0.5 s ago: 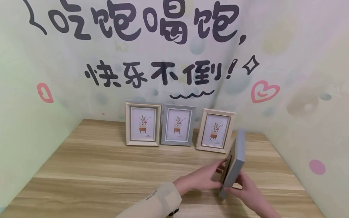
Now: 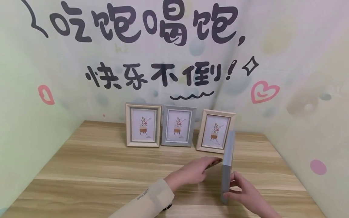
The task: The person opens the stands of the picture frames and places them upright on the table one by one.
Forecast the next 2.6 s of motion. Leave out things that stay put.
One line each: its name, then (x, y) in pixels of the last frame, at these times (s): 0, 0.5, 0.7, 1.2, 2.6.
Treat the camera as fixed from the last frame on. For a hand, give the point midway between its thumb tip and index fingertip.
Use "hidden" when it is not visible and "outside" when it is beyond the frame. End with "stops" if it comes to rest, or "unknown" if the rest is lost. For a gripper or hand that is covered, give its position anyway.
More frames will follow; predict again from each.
thick gray picture frame: (227, 166) (227, 169) (228, 169) (225, 170) (257, 149)
right hand: (223, 185) (238, 156) (235, 156) (235, 157) (273, 151)

